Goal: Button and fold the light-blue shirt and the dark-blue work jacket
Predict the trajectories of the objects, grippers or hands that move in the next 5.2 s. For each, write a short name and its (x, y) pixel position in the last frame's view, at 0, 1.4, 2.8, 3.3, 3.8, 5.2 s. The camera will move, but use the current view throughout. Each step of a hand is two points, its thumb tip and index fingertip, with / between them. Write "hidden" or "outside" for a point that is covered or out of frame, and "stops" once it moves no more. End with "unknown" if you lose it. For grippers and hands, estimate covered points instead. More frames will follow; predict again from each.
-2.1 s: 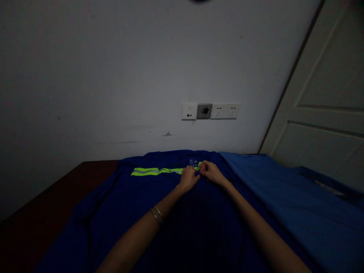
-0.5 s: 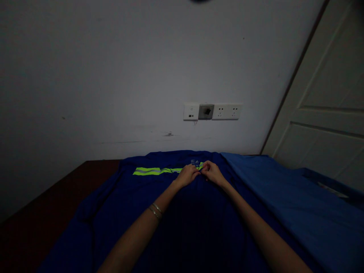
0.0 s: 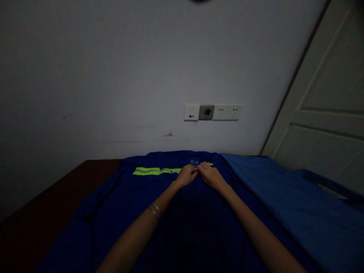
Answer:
dark-blue work jacket with reflective stripe: (181, 214) (179, 222) (182, 220) (182, 221) (182, 221) (175, 226)
left hand: (197, 172)/(198, 174) (171, 193)/(176, 191) (200, 172)/(200, 172) (200, 173)/(201, 170) (199, 173)/(201, 170) (169, 204)/(173, 199)
right hand: (201, 171)/(198, 172) (207, 171)/(203, 169) (210, 173)/(202, 169) (210, 173)/(202, 169) (210, 174)/(200, 170) (194, 188)/(187, 188)

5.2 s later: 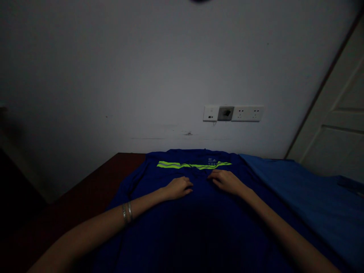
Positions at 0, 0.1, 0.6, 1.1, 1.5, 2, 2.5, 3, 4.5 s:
left hand: (191, 192)/(194, 188) (193, 192)/(196, 189) (194, 190)/(195, 189) (192, 188)/(193, 188) (193, 191)/(195, 187) (192, 187)/(195, 186) (189, 189)/(191, 188) (189, 188)/(191, 188) (198, 185)/(199, 187)
right hand: (214, 180)/(207, 180) (214, 180)/(207, 180) (209, 180)/(202, 177) (197, 191)/(194, 186) (198, 187)/(195, 188) (205, 184)/(202, 182) (200, 191)/(201, 191) (200, 192)/(202, 194) unknown

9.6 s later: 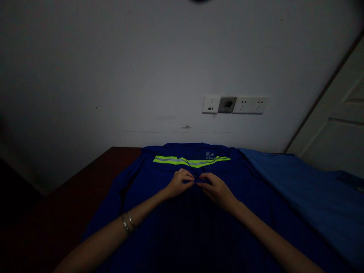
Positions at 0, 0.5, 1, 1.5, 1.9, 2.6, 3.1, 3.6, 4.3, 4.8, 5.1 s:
dark-blue work jacket with reflective stripe: (196, 208) (196, 208) (195, 208) (195, 207) (196, 207) (195, 208) (195, 209) (196, 219) (199, 233) stops
left hand: (195, 183)/(196, 183) (194, 182)/(196, 183) (195, 183)/(197, 183) (195, 182)/(198, 182) (195, 182)/(196, 183) (195, 182)/(195, 184) (196, 189)/(200, 180) (193, 208)/(194, 208) (194, 226)/(197, 226) (193, 224)/(197, 222) (193, 224)/(197, 222)
right hand: (205, 186)/(197, 184) (201, 187)/(197, 184) (201, 184)/(197, 183) (201, 185)/(198, 185) (201, 185)/(198, 184) (200, 185)/(196, 184) (205, 180)/(202, 177) (205, 194)/(201, 195) (200, 229)/(202, 224) stops

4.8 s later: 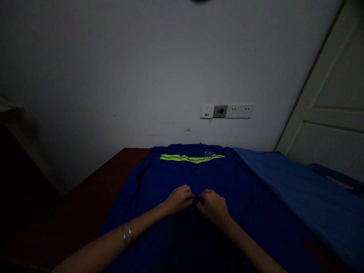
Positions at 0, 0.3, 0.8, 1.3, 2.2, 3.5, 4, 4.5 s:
left hand: (193, 200)/(196, 200) (193, 200)/(196, 199) (193, 198)/(196, 197) (198, 190)/(202, 191) (198, 191)/(201, 190) (198, 193)/(199, 190) stops
right hand: (200, 201)/(200, 200) (199, 201)/(200, 201) (203, 200)/(199, 196) (206, 187)/(202, 184) (205, 192)/(202, 188) (206, 190)/(201, 190) (203, 193)/(201, 192) (203, 193)/(200, 194)

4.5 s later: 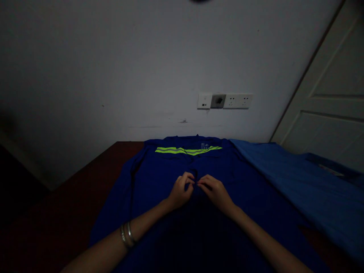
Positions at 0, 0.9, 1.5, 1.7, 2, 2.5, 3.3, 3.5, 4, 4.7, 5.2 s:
left hand: (192, 184)/(195, 180) (192, 183)/(193, 186) (196, 188)/(200, 182) (196, 188)/(199, 185) (196, 186)/(198, 186) stops
right hand: (200, 185)/(197, 186) (201, 184)/(197, 186) (202, 184)/(198, 186) (201, 184)/(198, 186) (202, 184)/(199, 186) (201, 184)/(196, 178) (201, 183)/(197, 182) (201, 183)/(197, 183) (203, 181)/(199, 184) (202, 184)/(196, 180) (200, 183)/(198, 184)

